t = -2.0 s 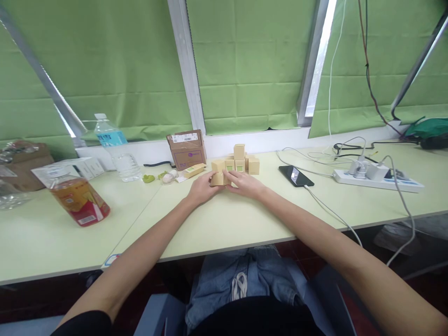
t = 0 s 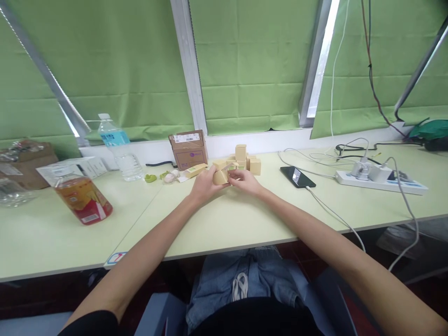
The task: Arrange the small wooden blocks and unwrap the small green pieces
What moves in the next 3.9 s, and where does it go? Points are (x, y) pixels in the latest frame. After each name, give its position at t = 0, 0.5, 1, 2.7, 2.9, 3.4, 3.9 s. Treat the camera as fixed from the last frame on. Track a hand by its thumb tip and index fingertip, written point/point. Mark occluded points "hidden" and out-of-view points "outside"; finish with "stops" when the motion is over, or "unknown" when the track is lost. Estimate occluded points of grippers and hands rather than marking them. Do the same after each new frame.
small tan cardboard box: (221, 176) (222, 176) (222, 177) (224, 187) stops
left hand: (230, 182)/(218, 177) (232, 185)/(224, 172) (232, 183)/(221, 178) (234, 195)/(233, 186) (238, 197)/(230, 184) (226, 186)/(220, 180) (232, 185)/(230, 175)
right hand: (227, 180)/(224, 176) (232, 175)/(234, 174) (223, 176)/(227, 178) (235, 190)/(231, 193) (232, 189)/(226, 188) (227, 188)/(224, 182) (228, 189)/(224, 183)

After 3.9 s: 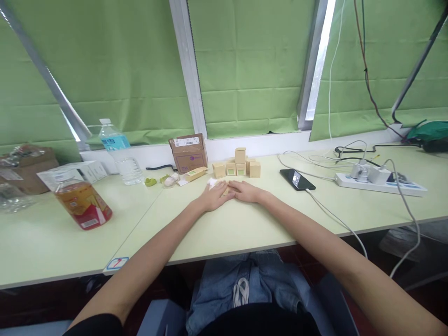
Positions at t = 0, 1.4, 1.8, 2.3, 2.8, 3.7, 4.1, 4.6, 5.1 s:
small tan cardboard box: (224, 188) (188, 167) stops
small tan cardboard box: (219, 170) (219, 170) (220, 168) (220, 176) (235, 178) (231, 180) (232, 180) (237, 179) (239, 177)
left hand: (233, 188)/(231, 177) (217, 183)/(219, 174) (221, 177)/(222, 165) (228, 182)/(224, 173) (236, 182)/(235, 174) (238, 186)/(234, 180) (227, 184)/(232, 176) (236, 184)/(235, 189) (234, 183)/(237, 176)
right hand: (229, 192)/(224, 185) (237, 185)/(235, 185) (242, 182)/(238, 182) (229, 194)/(231, 174) (239, 188)/(233, 174) (235, 190)/(228, 179) (233, 187)/(229, 177) (236, 187)/(232, 177) (237, 184)/(236, 172)

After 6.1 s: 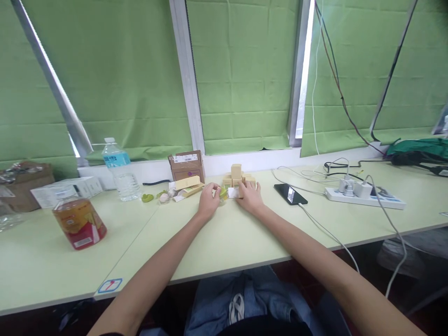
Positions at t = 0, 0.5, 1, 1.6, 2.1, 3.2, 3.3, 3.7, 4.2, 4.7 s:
small tan cardboard box: (236, 192) (230, 196) hidden hidden hidden hidden hidden (227, 197) stops
small green plastic piece: (223, 191) (221, 191) (222, 191) (227, 189) (225, 190) (223, 188) (224, 189) (210, 188) (215, 196) (217, 196)
small pale pink and yellow toy piece: hidden (220, 202) (220, 202) (232, 190) (231, 191) (228, 185) (229, 186) (228, 187) (226, 196) (227, 207)
left hand: (218, 189)/(220, 190) (218, 186)/(218, 188) (221, 183)/(220, 187) (233, 190)/(233, 182) (231, 190)/(234, 190) (225, 182)/(227, 185) (227, 183)/(229, 185) (217, 188)/(217, 185) (225, 196)/(223, 201) (222, 185)/(219, 194)
right hand: (239, 198)/(238, 185) (231, 193)/(225, 189) (224, 196)/(219, 184) (230, 192)/(226, 182) (228, 194)/(224, 184) (226, 189)/(223, 182) (226, 190)/(222, 182) (226, 190)/(224, 180) (228, 200)/(222, 194) (227, 197)/(221, 193)

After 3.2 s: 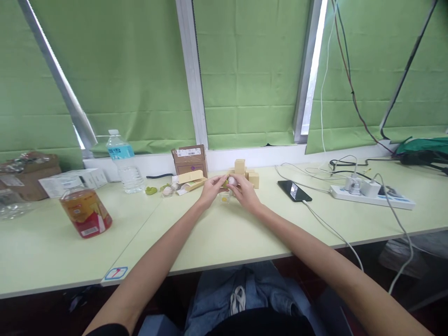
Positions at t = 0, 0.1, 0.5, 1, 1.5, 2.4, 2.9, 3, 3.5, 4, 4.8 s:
small green plastic piece: (226, 183) (226, 184) (212, 182) (218, 190) (219, 191) (231, 184) stops
small pale pink and yellow toy piece: (231, 180) (232, 181) (231, 182) (229, 191) (230, 201) stops
left hand: (228, 177)/(230, 180) (230, 178)/(232, 180) (220, 183)/(220, 180) (228, 191)/(225, 196) (225, 180)/(221, 188) (230, 179)/(228, 185) (231, 179)/(229, 186) (231, 179)/(229, 186) (230, 177)/(232, 187) (233, 178)/(232, 188) (234, 179)/(232, 189)
right hand: (229, 184)/(226, 176) (229, 185)/(225, 176) (229, 185)/(227, 175) (230, 195)/(225, 189) (229, 192)/(224, 188) (229, 188)/(227, 175) (230, 190)/(227, 177) stops

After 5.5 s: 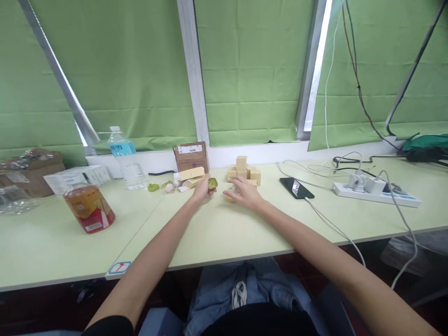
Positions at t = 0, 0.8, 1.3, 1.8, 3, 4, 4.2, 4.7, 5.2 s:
small green plastic piece: (213, 184) hidden hidden (168, 191) stops
small pale pink and yellow toy piece: (230, 199) (233, 195) (207, 193) (177, 192) stops
left hand: (211, 174)/(214, 184) (241, 198)/(234, 194) (197, 190)/(186, 188) (231, 195)/(236, 180) (227, 189)/(230, 178) (230, 190)/(234, 182) (229, 190)/(233, 182) (228, 189)/(230, 183) (231, 191)/(229, 183)
right hand: (224, 192)/(226, 183) (244, 177)/(243, 185) (247, 178)/(246, 180) (235, 194)/(237, 181) (231, 187)/(237, 182) (230, 192)/(243, 186) (229, 192)/(244, 186) (229, 188)/(237, 184) (229, 187)/(236, 192)

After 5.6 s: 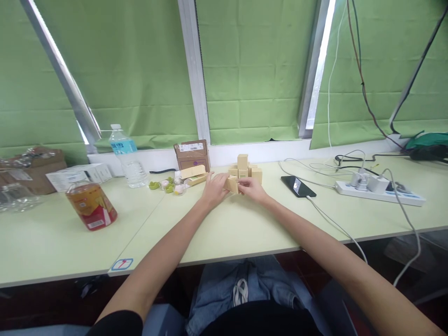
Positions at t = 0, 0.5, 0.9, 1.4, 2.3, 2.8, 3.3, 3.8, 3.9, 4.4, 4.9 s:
small tan cardboard box: (232, 185) (233, 184) (232, 181) (236, 178) (214, 190) (202, 182) stops
small tan cardboard box: (257, 175) (257, 175) (257, 175) (257, 175) (257, 175) (257, 175) (257, 175) (253, 175) (249, 179) (239, 181) (240, 184)
left hand: (229, 188)/(231, 178) (231, 188)/(231, 179) (233, 183)/(227, 181) (236, 181)/(235, 181) (226, 193)/(213, 185) (208, 187)/(208, 187) (235, 194)/(236, 197) (235, 195)/(236, 198) (235, 194)/(236, 198) (234, 188)/(234, 177) (235, 193)/(236, 179)
right hand: (233, 185)/(233, 188) (232, 190)/(238, 195) (236, 186)/(231, 178) (234, 181)/(235, 175) (238, 193)/(236, 196) (239, 193)/(237, 195) (243, 183)/(240, 184) (252, 180)/(251, 175) (250, 180)/(250, 171) (246, 188)/(237, 176) (243, 190)/(233, 177)

